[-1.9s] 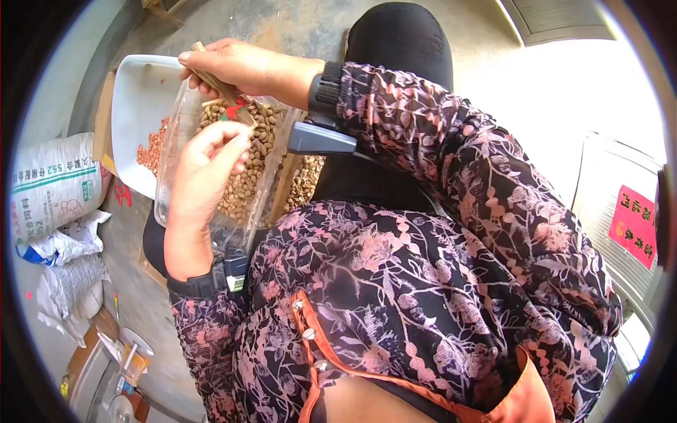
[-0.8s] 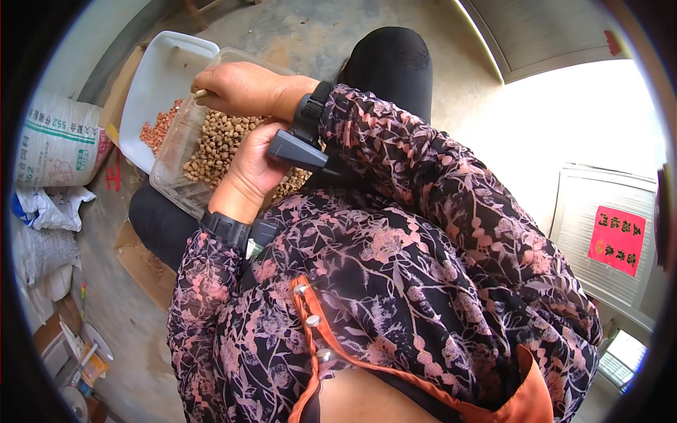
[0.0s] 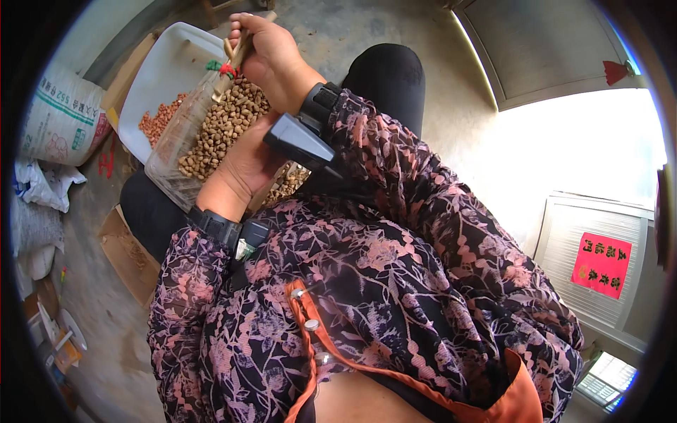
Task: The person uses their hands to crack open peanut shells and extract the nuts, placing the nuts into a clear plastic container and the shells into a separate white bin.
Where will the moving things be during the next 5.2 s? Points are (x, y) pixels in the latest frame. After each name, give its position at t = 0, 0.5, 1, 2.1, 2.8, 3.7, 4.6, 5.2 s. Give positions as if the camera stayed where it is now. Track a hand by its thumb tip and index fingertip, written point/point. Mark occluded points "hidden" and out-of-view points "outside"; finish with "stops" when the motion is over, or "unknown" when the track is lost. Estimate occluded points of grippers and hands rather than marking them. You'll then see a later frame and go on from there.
bamboo peanut-cracking tongs with red and green ties: (237, 57) (210, 74) (197, 133) (278, 89) outside hidden hidden hidden
left hand: (282, 121)/(303, 111) (264, 154)/(287, 138) (295, 170)/(305, 150) (439, 175)/(434, 166) (449, 290)/(445, 285) (377, 271)/(378, 231) (359, 302)/(356, 298) (322, 270)/(324, 257)
right hand: (236, 16)/(230, 21) (225, 22)/(219, 24) (187, 65)/(177, 72) (288, 96)/(282, 90) outside outside outside outside

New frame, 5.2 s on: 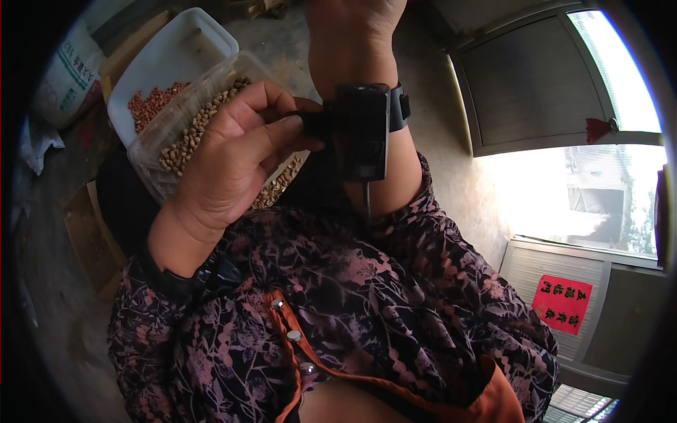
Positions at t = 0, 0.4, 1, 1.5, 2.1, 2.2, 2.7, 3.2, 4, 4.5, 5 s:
bamboo peanut-cracking tongs with red and green ties: hidden (267, 22) (284, 11) outside (246, 14) outside (325, 3) outside (250, 33) (315, 26) (298, 20)
left hand: (294, 117)/(298, 108) (307, 136)/(309, 124) (337, 160)/(338, 141) (358, 138)/(364, 128) (351, 89)/(355, 84) (363, 98)/(366, 90) (364, 99)/(368, 92) (360, 114)/(350, 112) (254, 154)/(245, 160) (235, 121)/(238, 119) (234, 110)/(235, 103)
right hand: outside outside outside outside (240, 27)/(230, 12) (244, 13)/(238, 3) outside outside outside outside outside

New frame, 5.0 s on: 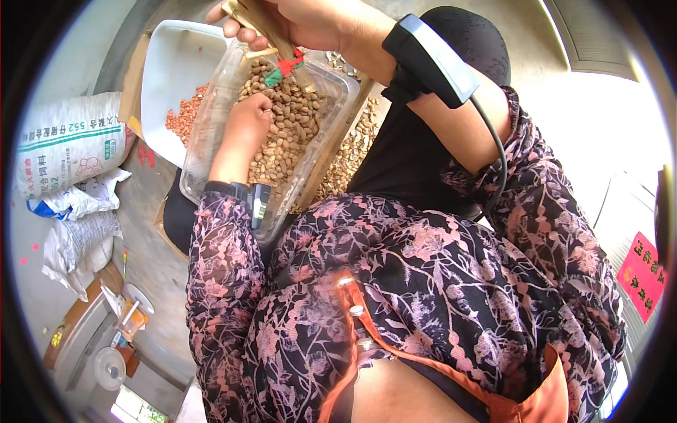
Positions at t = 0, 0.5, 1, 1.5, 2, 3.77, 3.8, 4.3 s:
bamboo peanut-cracking tongs with red and green ties: (269, 34) (227, 105) (260, 126) (287, 121) (283, 120) (252, 115) (253, 121) (292, 119)
peanut pod: hidden (193, 144) (235, 143) (264, 130) (268, 128) (239, 135) (242, 137) hidden
left hand: (268, 115)/(267, 109) (181, 156)/(186, 140) (224, 153)/(223, 139) (252, 143)/(248, 133) (256, 133)/(254, 127) (236, 154)/(243, 128) (238, 155)/(247, 127) (191, 139)/(196, 124)
right hand: outside/(215, 13) (221, 137)/(213, 114) (256, 162)/(229, 131) (276, 155)/(251, 128) (283, 145)/(263, 123) (240, 134)/(237, 126) (242, 138)/(238, 128) (282, 155)/(275, 148)

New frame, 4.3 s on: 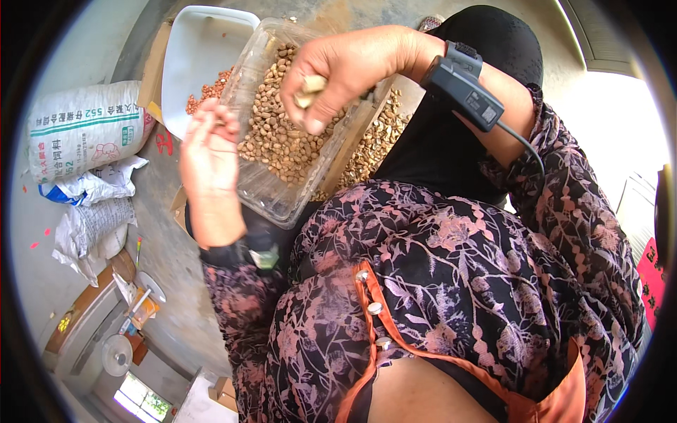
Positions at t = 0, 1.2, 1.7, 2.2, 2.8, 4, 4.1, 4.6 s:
bamboo peanut-cracking tongs with red and green ties: (315, 89) (366, 50) (306, 68) (306, 84) (308, 87) (303, 100) (306, 101) (297, 104)
peanut pod: hidden hidden (276, 93) (273, 100) (293, 97) (293, 107) (297, 107) (284, 110)
left hand: (205, 116)/(211, 101) (322, 105)/(327, 95) (270, 101)/(276, 86) (255, 105)/(261, 92) (282, 102)/(277, 94) (283, 106)/(282, 102) (289, 107)/(287, 103) (272, 102)/(282, 94)
right hand: (305, 127)/(297, 120) (323, 13)/(312, 50) (300, 89)/(302, 80) (306, 119)/(268, 89) (311, 119)/(289, 93) (303, 120)/(305, 104) (307, 123)/(307, 106) (297, 124)/(299, 107)

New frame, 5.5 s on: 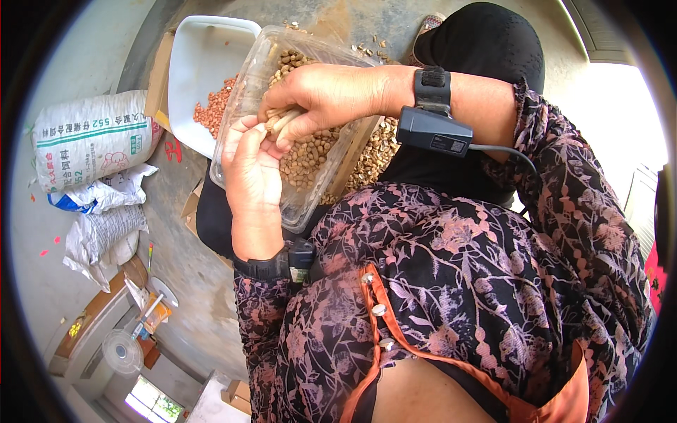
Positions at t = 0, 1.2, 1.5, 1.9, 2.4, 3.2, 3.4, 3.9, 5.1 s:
bamboo peanut-cracking tongs with red and green ties: (285, 118) (269, 83) (281, 80) (308, 64) (334, 30) outside (353, 2) outside (262, 80)
peanut pod: (270, 128) (264, 113) (259, 99) hidden hidden hidden hidden hidden hidden
left hand: (256, 125)/(256, 115) (268, 121)/(267, 97) (255, 125)/(264, 101) (203, 116)/(222, 106) (246, 77)/(248, 70) (301, 82)/(303, 67) (298, 101)/(297, 89) (290, 61)/(291, 47) (227, 105)/(232, 91)
right hand: (284, 143)/(271, 123) (246, 111)/(252, 110) (248, 96)/(259, 100) (247, 64)/(253, 80) (269, 34)/(278, 49) outside outside outside (249, 112)/(232, 95)

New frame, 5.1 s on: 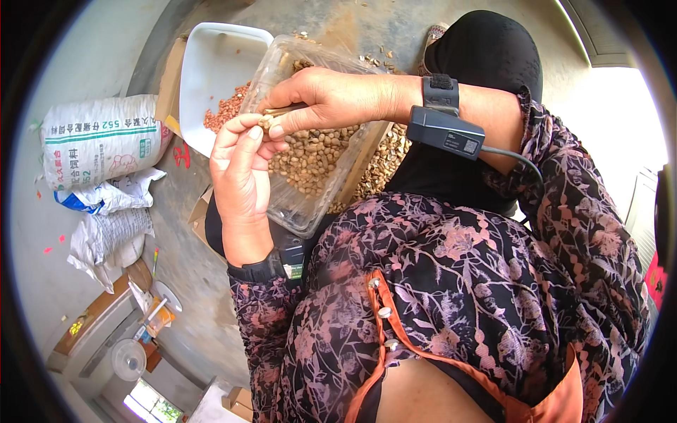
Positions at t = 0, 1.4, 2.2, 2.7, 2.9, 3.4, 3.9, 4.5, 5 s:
bamboo peanut-cracking tongs with red and green ties: (286, 109) (291, 118) (288, 123) (303, 131) (294, 127) (294, 133) (299, 126) stops
peanut pod: (266, 122) (270, 134) (271, 137) (284, 144) (280, 136) (281, 139) (283, 136) stops
left hand: (254, 129)/(258, 117) (257, 142)/(255, 130) (259, 141)/(254, 127) (278, 142)/(267, 117) (280, 145)/(268, 112) (276, 143)/(273, 119) (271, 136)/(266, 115) (276, 148)/(266, 129) (274, 139)/(271, 123)
right hand: (276, 139)/(258, 120) (286, 151)/(253, 128) (288, 157)/(255, 132) (302, 163)/(265, 147) (296, 156)/(273, 139) (294, 154)/(273, 136) (297, 154)/(267, 129) (300, 159)/(280, 135) (300, 159)/(284, 137)

